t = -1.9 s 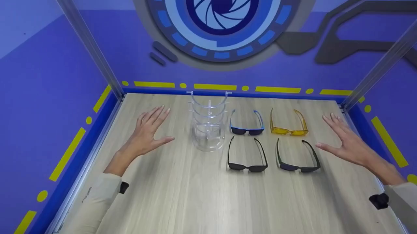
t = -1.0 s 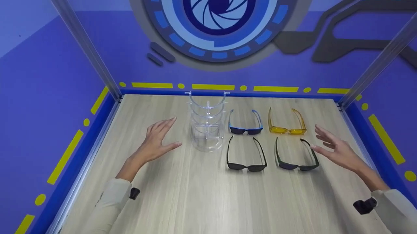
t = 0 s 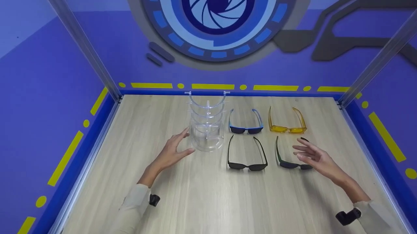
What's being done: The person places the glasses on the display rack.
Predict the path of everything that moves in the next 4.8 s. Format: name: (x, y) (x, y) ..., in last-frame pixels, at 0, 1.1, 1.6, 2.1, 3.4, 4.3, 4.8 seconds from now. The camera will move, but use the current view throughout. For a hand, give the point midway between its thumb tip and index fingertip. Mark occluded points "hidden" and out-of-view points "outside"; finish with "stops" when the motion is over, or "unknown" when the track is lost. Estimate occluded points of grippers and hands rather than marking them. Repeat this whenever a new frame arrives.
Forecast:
black sunglasses: (248, 166) (248, 166) (248, 166) (248, 166) (247, 170) (242, 175) (236, 174)
left hand: (193, 141) (213, 153) (223, 154) (230, 156) (231, 158) (225, 163) (219, 162)
right hand: (300, 150) (280, 166) (275, 164) (271, 163) (269, 164) (264, 165) (258, 165)

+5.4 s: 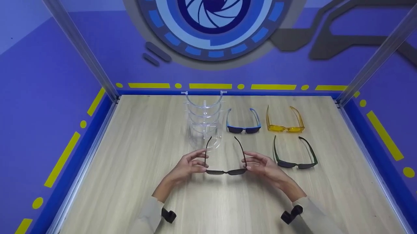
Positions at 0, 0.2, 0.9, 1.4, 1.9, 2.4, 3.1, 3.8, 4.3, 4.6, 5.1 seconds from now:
black sunglasses: (226, 172) (223, 171) (215, 165) (211, 160) (208, 155) (206, 149) (205, 140) (205, 136) stops
left hand: (209, 161) (206, 161) (198, 156) (194, 152) (192, 148) (191, 145) (190, 136) (189, 131) stops
right hand: (248, 162) (244, 161) (237, 157) (232, 152) (230, 148) (228, 143) (226, 136) (225, 133) stops

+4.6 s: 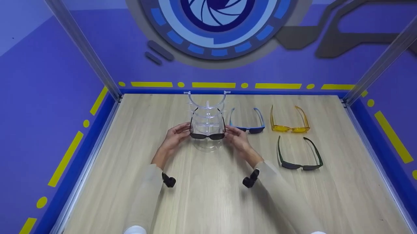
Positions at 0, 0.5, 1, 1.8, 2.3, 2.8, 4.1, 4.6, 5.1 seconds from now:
left hand: (192, 131) (192, 131) (189, 131) (190, 142) (202, 146) (217, 150) (260, 156) (273, 157) (281, 155)
right hand: (228, 133) (228, 132) (231, 135) (245, 146) (257, 142) (278, 139) (332, 152) (328, 158) (323, 160)

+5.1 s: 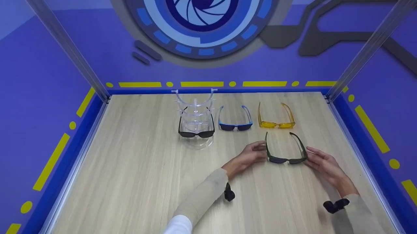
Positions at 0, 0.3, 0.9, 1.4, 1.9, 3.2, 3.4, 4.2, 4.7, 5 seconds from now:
dark green sunglasses: (287, 160) (287, 160) (284, 162) (277, 163) (267, 165) (243, 168) (241, 167) (232, 162) (227, 160) (221, 159)
left hand: (268, 151) (268, 151) (266, 151) (259, 151) (250, 153) (225, 156) (223, 156) (214, 151) (208, 149) (203, 148)
right hand: (308, 154) (307, 155) (304, 155) (299, 156) (290, 157) (266, 158) (264, 157) (256, 154) (250, 152) (245, 150)

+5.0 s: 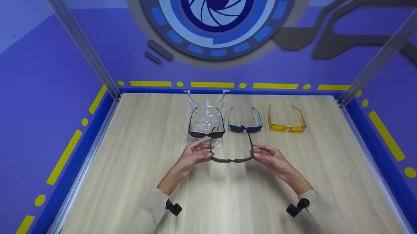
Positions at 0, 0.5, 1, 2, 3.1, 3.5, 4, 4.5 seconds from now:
dark green sunglasses: (233, 161) (227, 158) (220, 155) (212, 142) (207, 127) stops
left hand: (213, 149) (207, 147) (201, 144) (193, 133) (189, 120) stops
right hand: (256, 152) (250, 149) (244, 146) (234, 134) (229, 122) stops

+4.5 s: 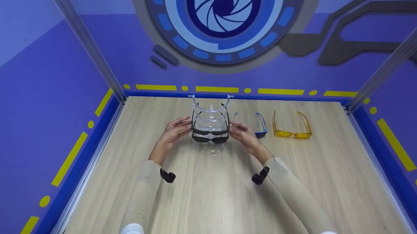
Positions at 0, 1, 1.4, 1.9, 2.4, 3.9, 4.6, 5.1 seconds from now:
blue sunglasses: (254, 133) (254, 133) (254, 133) (254, 133) (254, 133) (254, 133) (252, 135) (253, 144)
left hand: (192, 125) (187, 148) (196, 154) (213, 157) (228, 153) (240, 141) (241, 142) (239, 149)
right hand: (233, 129) (250, 137) (258, 140) (271, 145) (276, 148) (268, 139) (269, 139) (270, 148)

